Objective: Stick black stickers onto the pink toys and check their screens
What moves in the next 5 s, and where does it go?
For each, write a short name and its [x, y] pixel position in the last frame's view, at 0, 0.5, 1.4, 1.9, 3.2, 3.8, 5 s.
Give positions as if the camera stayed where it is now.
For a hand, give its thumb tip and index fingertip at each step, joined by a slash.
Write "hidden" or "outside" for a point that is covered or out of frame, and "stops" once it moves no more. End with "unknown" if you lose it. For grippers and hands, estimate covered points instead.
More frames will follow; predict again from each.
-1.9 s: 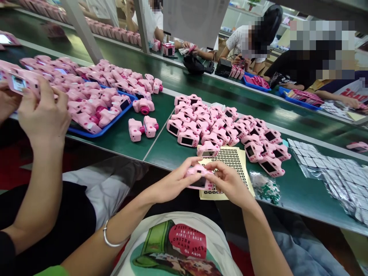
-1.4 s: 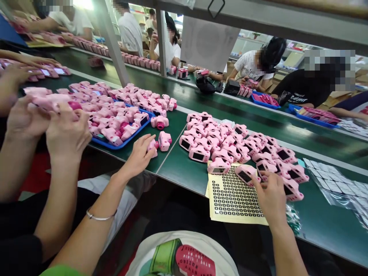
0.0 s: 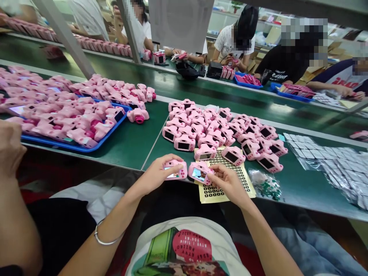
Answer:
pink toy camera: [175, 169] [174, 168] [161, 172] [187, 182] [192, 184] [193, 185] [170, 171]
pink toy camera: [201, 172] [201, 172] [185, 162] [183, 158] stops
left hand: [184, 165]/[183, 164] [184, 163]/[183, 163] [172, 184]/[170, 163] [194, 196]/[194, 172] [201, 194]/[200, 172] [200, 193]/[200, 173] [168, 165]/[174, 157]
right hand: [208, 175]/[207, 171] [208, 173]/[207, 171] [190, 167]/[189, 161] [212, 171]/[211, 173] [199, 174]/[199, 176] [198, 176]/[197, 179] [195, 175]/[194, 170]

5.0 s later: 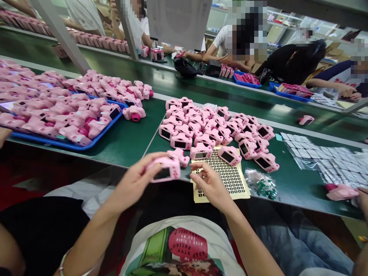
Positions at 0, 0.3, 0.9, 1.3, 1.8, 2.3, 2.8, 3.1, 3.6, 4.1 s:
pink toy camera: [165, 170] [158, 141] stops
pink toy camera: [179, 157] [179, 157] [179, 158] [184, 173] [187, 176] [190, 174] [185, 172] [178, 159] [174, 152] [178, 151]
pink toy camera: [134, 113] [134, 113] [134, 113] [134, 113] [134, 113] [134, 113] [134, 113] [134, 113] [135, 112] [169, 170]
left hand: [163, 164]/[169, 156] [157, 141]/[161, 134] [180, 165]/[184, 149] [187, 181]/[189, 159] [191, 184]/[195, 162] [192, 181]/[196, 160] [188, 166]/[191, 160] [171, 162]/[169, 146] [142, 119]/[137, 107] [165, 182]/[162, 157]
right hand: [191, 174]/[189, 169] [202, 170]/[200, 169] [200, 165]/[200, 167] [196, 164]/[195, 167] [194, 166]/[193, 167] [194, 168]/[199, 164] [191, 172]/[192, 169] [185, 164]/[184, 159] [181, 155]/[182, 146] [185, 160]/[174, 161]

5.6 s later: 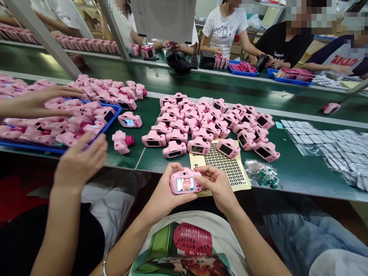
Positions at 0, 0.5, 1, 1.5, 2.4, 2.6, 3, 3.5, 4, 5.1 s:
pink toy camera: [186, 182] [186, 182] [186, 182] [182, 178] [186, 178] [187, 178] [188, 179] [189, 181] [190, 182] [200, 154]
left hand: [198, 196]/[182, 174] [199, 195]/[183, 173] [198, 195]/[183, 172] [194, 189]/[179, 169] [199, 187]/[186, 168] [199, 186]/[187, 168] [200, 187]/[189, 169] [199, 188]/[191, 170] [192, 170]/[188, 172] [204, 154]/[204, 144]
right hand: [195, 178]/[195, 172] [195, 177]/[195, 172] [194, 176]/[194, 172] [209, 160]/[208, 161] [193, 168]/[193, 171] [192, 167]/[192, 170] [193, 169]/[193, 171] [197, 182]/[190, 173] [201, 177]/[196, 176] [244, 149]/[246, 139]

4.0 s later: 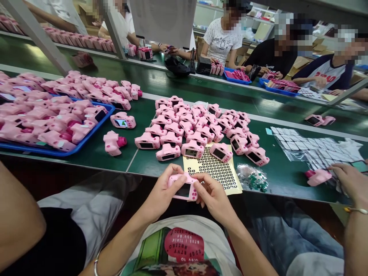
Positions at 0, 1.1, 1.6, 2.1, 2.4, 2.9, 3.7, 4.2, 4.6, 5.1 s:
pink toy camera: [183, 187] [191, 160] [188, 158] stops
pink toy camera: [257, 156] [257, 156] [257, 156] [251, 135] [255, 135] [255, 134] [279, 140] [286, 158] stops
pink toy camera: [239, 143] [239, 143] [239, 143] [238, 139] [238, 140] [236, 142] [248, 149] [255, 154] [251, 151] [251, 151]
pink toy camera: hidden hidden hidden hidden hidden hidden [264, 134] [280, 139] [299, 130] [299, 137]
left hand: [185, 175]/[182, 177] [199, 158]/[198, 148] [239, 143]/[248, 125] [246, 140]/[246, 132] [249, 141]/[244, 134] [250, 143]/[243, 133] [276, 156]/[269, 141] [279, 148]/[275, 136] [298, 135]/[302, 118] [299, 144]/[295, 129]
right hand: [194, 182]/[190, 181] [237, 154]/[238, 145] [247, 147]/[258, 129] [250, 140]/[251, 128] [258, 141]/[257, 129] [251, 140]/[251, 135] [285, 147]/[285, 137] [288, 140]/[288, 136] [319, 132]/[304, 127] [317, 136]/[304, 130]

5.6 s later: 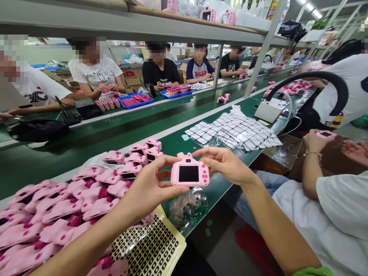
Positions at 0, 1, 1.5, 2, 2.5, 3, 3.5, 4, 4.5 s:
pink toy camera: [190, 172] hidden hidden [115, 158] [44, 218] outside outside outside outside
white wiping cloth: [235, 110] [235, 110] [229, 102] [223, 95] [187, 159] [119, 235] [101, 242] [160, 242] [101, 250]
right hand: [202, 161]/[192, 157] [206, 134]/[204, 142] unknown

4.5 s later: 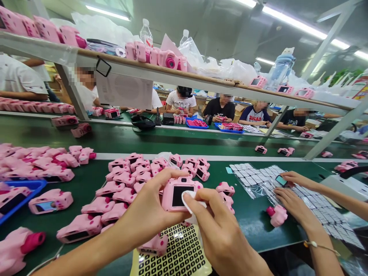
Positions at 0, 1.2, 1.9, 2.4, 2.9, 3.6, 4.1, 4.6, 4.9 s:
pink toy camera: [182, 195] [185, 201] [186, 203] [187, 200] [192, 189] [219, 168] [253, 189] stops
pink toy camera: [202, 173] [202, 173] [202, 173] [202, 173] [202, 173] [202, 173] [202, 173] [203, 170] [210, 171]
white wiping cloth: [193, 205] [229, 235] [202, 213] [238, 219] [238, 175] [238, 155] stops
left hand: [191, 208]/[189, 178] [195, 223]/[191, 185] [195, 220]/[192, 186] [198, 221]/[192, 186] [199, 205]/[196, 178] [226, 181]/[224, 163] [197, 169]/[206, 159] [197, 160]/[198, 156] [200, 160]/[200, 158]
right hand: [202, 214]/[185, 197] [228, 204]/[217, 196] [206, 221]/[192, 204] [243, 181]/[233, 172] unknown

